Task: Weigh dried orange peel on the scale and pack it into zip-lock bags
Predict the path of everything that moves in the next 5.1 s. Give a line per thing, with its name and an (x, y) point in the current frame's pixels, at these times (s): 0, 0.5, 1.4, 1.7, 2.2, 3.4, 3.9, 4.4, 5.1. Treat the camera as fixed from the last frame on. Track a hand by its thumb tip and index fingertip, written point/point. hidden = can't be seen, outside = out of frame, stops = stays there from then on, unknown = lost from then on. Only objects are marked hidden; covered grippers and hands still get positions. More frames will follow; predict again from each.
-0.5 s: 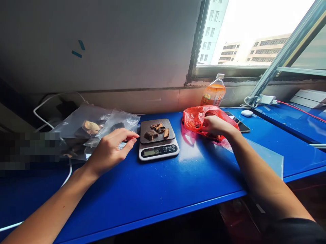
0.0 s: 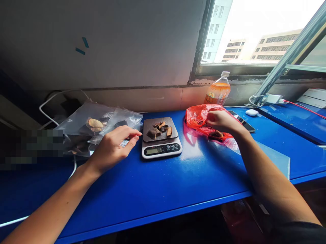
thin sliver of dried peel: hidden hidden hidden hidden hidden hidden hidden (227, 108) (199, 117)
left hand: (136, 136)/(141, 137) (139, 139)/(142, 138) (141, 139)/(144, 140) (142, 140)/(145, 140) (142, 140)/(145, 140) (142, 141)/(145, 141) (141, 141)/(144, 141) (141, 142)/(145, 142) (142, 144)/(147, 143)
right hand: (208, 122)/(210, 125) (211, 120)/(208, 122) (216, 117)/(212, 116) (216, 117)/(209, 116) (208, 124)/(203, 124) (210, 129)/(207, 129) (208, 131)/(204, 131) (231, 111)/(227, 111) (203, 119)/(201, 123)

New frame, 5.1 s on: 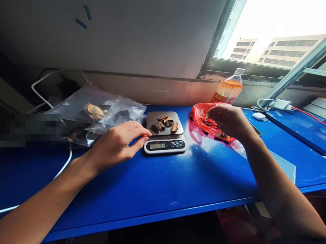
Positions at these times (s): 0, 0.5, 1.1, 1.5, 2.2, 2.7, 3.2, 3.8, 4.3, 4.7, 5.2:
clear zip-lock bag with red seal: (267, 161) (267, 161) (267, 161) (267, 161) (252, 198) (241, 183) (194, 204) (184, 198) (165, 214) (169, 216) (127, 208)
thin sliver of dried peel: (208, 115) (173, 113) hidden hidden hidden hidden hidden hidden hidden hidden hidden
left hand: (146, 137)/(150, 137) (142, 134)/(147, 134) (141, 136)/(147, 135) (142, 135)/(147, 136) (149, 141)/(154, 141) (150, 143)/(156, 144) (153, 150)/(161, 151) (161, 164)/(165, 164) (156, 174)/(155, 178) (152, 198)/(153, 196) (122, 164)/(109, 166)
right hand: (212, 117)/(210, 121) (178, 109)/(175, 113) (168, 110)/(163, 111) (231, 116)/(230, 126) (226, 167)/(213, 157) (212, 146)/(210, 148) (180, 156)/(180, 162) (171, 162)/(169, 170) (172, 181)/(170, 192) (164, 182)/(165, 188) (179, 201)/(174, 197)

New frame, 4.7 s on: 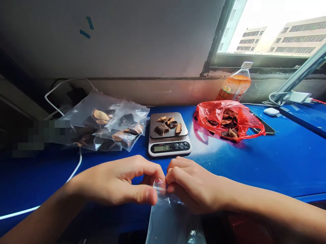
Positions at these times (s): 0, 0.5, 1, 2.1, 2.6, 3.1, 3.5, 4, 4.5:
clear zip-lock bag with red seal: (174, 222) (131, 215) (153, 224) (145, 225) (143, 225) (145, 217) (142, 221) (140, 224) (137, 219)
oblong dried orange peel: (178, 128) (178, 128) (179, 129) (165, 215) (163, 224) (160, 236) outside outside outside
broad curved dried orange peel: (161, 129) (161, 129) (161, 129) (160, 135) (162, 171) (164, 206) (163, 213) (158, 225) (157, 214)
left hand: (157, 204)/(157, 202) (125, 172)/(114, 172) (145, 168)/(146, 172) (151, 164)/(151, 170) (150, 158)/(150, 164) (149, 161)/(149, 168) (149, 163)/(151, 170) (148, 162)/(150, 169) (146, 153)/(147, 159)
right hand: (169, 187)/(170, 193) (182, 211)/(179, 203) (180, 137)/(176, 133) (163, 138)/(156, 136) (158, 155)/(153, 154) (178, 128)/(160, 115) (173, 125)/(157, 124) (168, 123)/(160, 122) (164, 121)/(158, 118)

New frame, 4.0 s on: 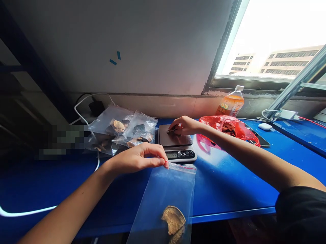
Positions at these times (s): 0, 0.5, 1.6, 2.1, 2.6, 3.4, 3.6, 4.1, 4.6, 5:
clear zip-lock bag with red seal: (166, 207) (163, 203) (169, 172) (172, 173) (170, 175) (180, 212) (182, 218) (180, 215) (135, 143) (161, 167)
oblong dried orange peel: (177, 236) (175, 231) (178, 194) (181, 197) (178, 200) outside outside (199, 242) (174, 206) (161, 187)
broad curved dried orange peel: (174, 218) (173, 209) (166, 194) (170, 195) (167, 196) (178, 237) (176, 242) (181, 242) (134, 161) (153, 181)
bunch of small dried orange peels: (175, 129) (177, 126) (183, 173) (194, 169) (194, 171) (200, 202) (201, 206) (197, 210) (146, 146) (188, 169)
left hand: (165, 163)/(166, 170) (163, 156)/(163, 161) (166, 138)/(162, 138) (168, 139)/(162, 135) (166, 139)/(161, 134) (174, 161)/(173, 168) (179, 169)/(177, 175) (176, 164)/(171, 176) (117, 119)/(120, 125) (154, 138)/(156, 142)
right hand: (176, 133)/(168, 132) (175, 131)/(169, 128) (196, 136)/(194, 129) (196, 139)/(191, 141) (188, 141)/(192, 155) (185, 165)/(190, 169) (185, 174)/(195, 180) (188, 175)/(197, 181) (197, 150)/(199, 156) (184, 151)/(183, 152)

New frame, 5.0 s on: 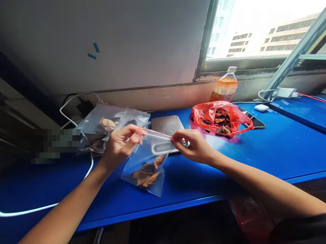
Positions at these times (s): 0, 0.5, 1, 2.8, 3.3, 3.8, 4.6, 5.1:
clear zip-lock bag with red seal: (149, 161) (153, 174) (149, 179) (90, 107) (109, 125) stops
oblong dried orange peel: (151, 180) (159, 195) (155, 199) hidden hidden hidden hidden hidden
broad curved dried orange peel: (141, 176) (149, 189) (145, 193) (100, 127) hidden hidden hidden hidden
bunch of small dried orange peels: (158, 162) (164, 177) (161, 180) (108, 114) hidden hidden hidden hidden
pointed dried orange peel: hidden hidden hidden hidden hidden hidden (189, 124) (167, 123)
left hand: (141, 133)/(143, 137) (150, 140)/(149, 142) (152, 144)/(155, 144) (72, 75)/(74, 73) (127, 109)/(112, 87) (141, 124)/(136, 109) (143, 130)/(142, 118) (148, 134)/(149, 123)
right hand: (173, 142)/(173, 144) (178, 148)/(178, 152) (173, 148)/(171, 151) (262, 101)/(261, 100) (234, 111)/(234, 115) (221, 120)/(216, 119) (192, 122)/(188, 126) (179, 125)/(175, 120)

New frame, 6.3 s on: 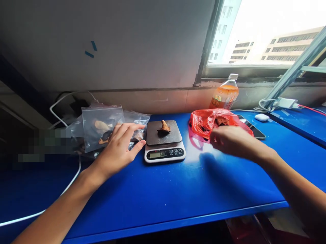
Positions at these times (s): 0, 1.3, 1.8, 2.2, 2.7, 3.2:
left hand: (143, 138)/(145, 127) (143, 144)/(145, 136) (143, 145)/(145, 137) (143, 147)/(145, 140) (144, 149)/(147, 142) (144, 149)/(147, 142)

